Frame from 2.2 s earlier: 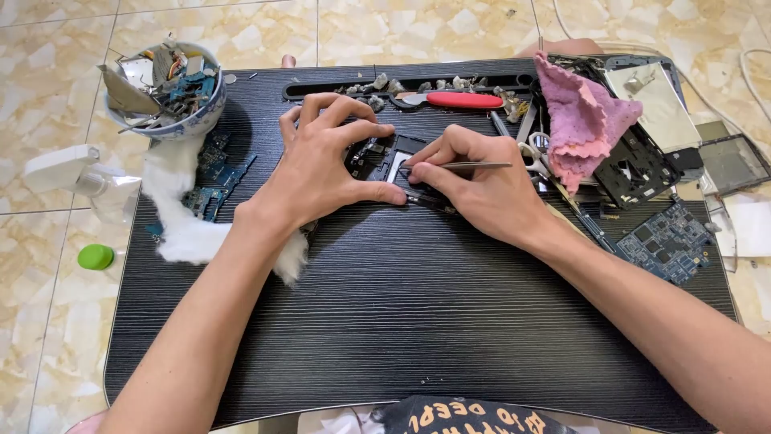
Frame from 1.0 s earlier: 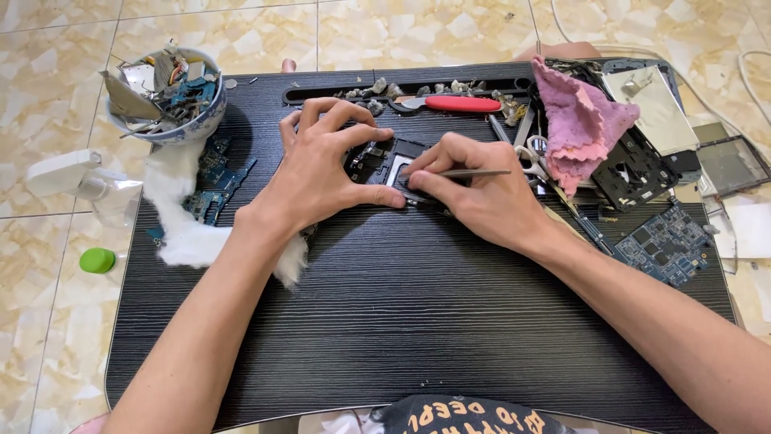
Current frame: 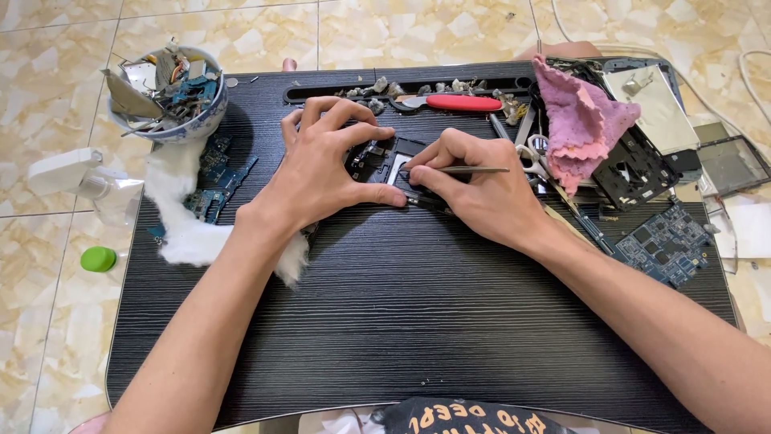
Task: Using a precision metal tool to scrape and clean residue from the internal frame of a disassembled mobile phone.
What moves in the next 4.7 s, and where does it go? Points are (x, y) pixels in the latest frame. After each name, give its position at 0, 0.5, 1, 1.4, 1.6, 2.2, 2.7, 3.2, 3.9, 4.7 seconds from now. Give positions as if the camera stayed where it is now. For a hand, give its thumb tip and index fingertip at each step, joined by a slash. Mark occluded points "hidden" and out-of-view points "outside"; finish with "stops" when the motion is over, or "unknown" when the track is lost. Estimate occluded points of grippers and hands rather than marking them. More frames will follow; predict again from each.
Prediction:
right hand: (415, 172)/(432, 182) (421, 172)/(428, 171) (431, 170)/(428, 161) (420, 165)/(428, 172) (417, 168)/(427, 177) (416, 175)/(427, 181) (416, 175)/(425, 181) (415, 179)/(425, 187) stops

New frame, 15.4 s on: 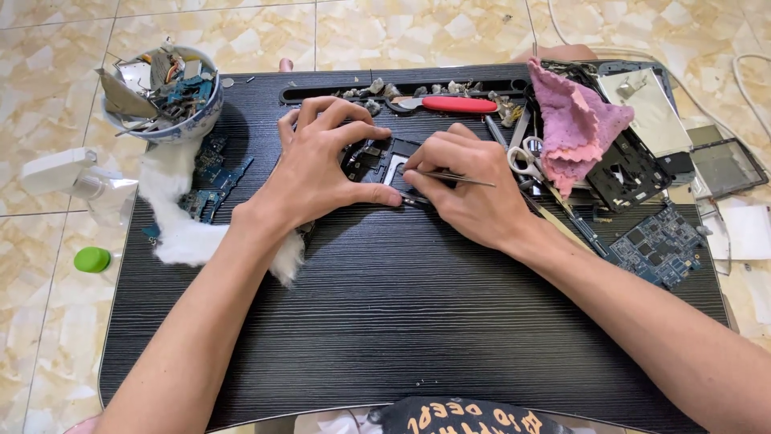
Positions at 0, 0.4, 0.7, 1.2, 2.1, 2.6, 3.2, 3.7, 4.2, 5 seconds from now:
right hand: (412, 167)/(425, 183) (410, 170)/(424, 187) (409, 167)/(423, 185) (413, 166)/(431, 185) (407, 177)/(427, 193) (407, 176)/(426, 189) (409, 173)/(428, 189) (413, 169)/(431, 185) (404, 181)/(428, 196) (408, 176)/(428, 194)

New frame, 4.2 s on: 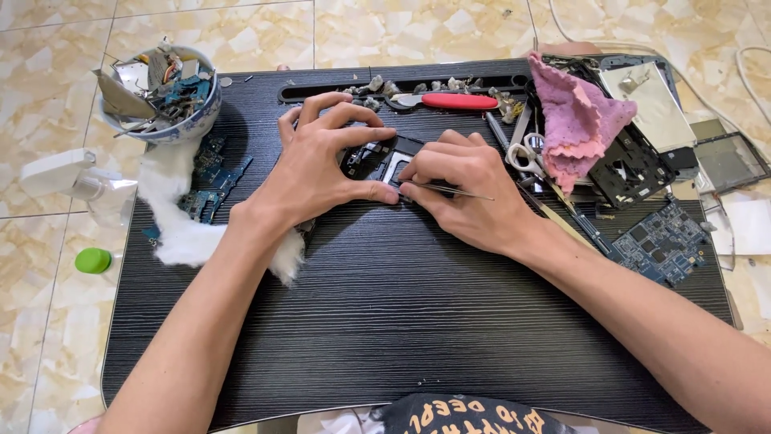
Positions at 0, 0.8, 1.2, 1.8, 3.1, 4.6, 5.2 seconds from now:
metal tweezers: (447, 189) (448, 182) (460, 162) (476, 165) (480, 180) (505, 165) (471, 182)
black phone mid-frame: (404, 170) (404, 169) (404, 170) (408, 173) (412, 145) (414, 141) (415, 150)
left hand: (408, 200)/(396, 139) (407, 199)/(394, 139) (409, 200)/(396, 138) (389, 217)/(383, 136) (372, 190)/(375, 120) (353, 97)/(388, 82) (342, 92)/(411, 76)
right hand: (401, 179)/(425, 194) (405, 174)/(425, 192) (416, 163)/(423, 166) (425, 169)/(428, 161) (445, 154)/(448, 122) (469, 131)/(458, 124) (433, 169)/(439, 166)

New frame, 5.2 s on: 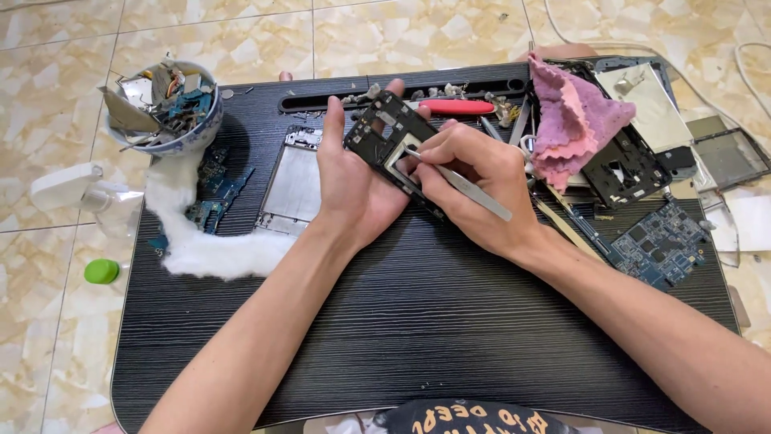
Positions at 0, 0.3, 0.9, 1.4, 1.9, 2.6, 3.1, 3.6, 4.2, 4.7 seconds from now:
metal tweezers: (460, 183) (461, 186) (460, 185) (459, 184) (463, 192) (454, 198) (457, 189) (455, 200) (459, 184) (457, 196)
left hand: (331, 98)/(400, 80) (325, 96)/(398, 96) (336, 90)/(405, 97) (330, 92)/(401, 95) (329, 97)/(394, 97) stops
right hand: (423, 171)/(428, 168) (417, 169)/(425, 176) (424, 171)/(437, 176) (424, 172)/(441, 176) (420, 176)/(439, 183) (419, 182)/(432, 185) (420, 171)/(434, 174) (415, 180)/(426, 184) (424, 170)/(436, 171) (418, 180)/(431, 184)

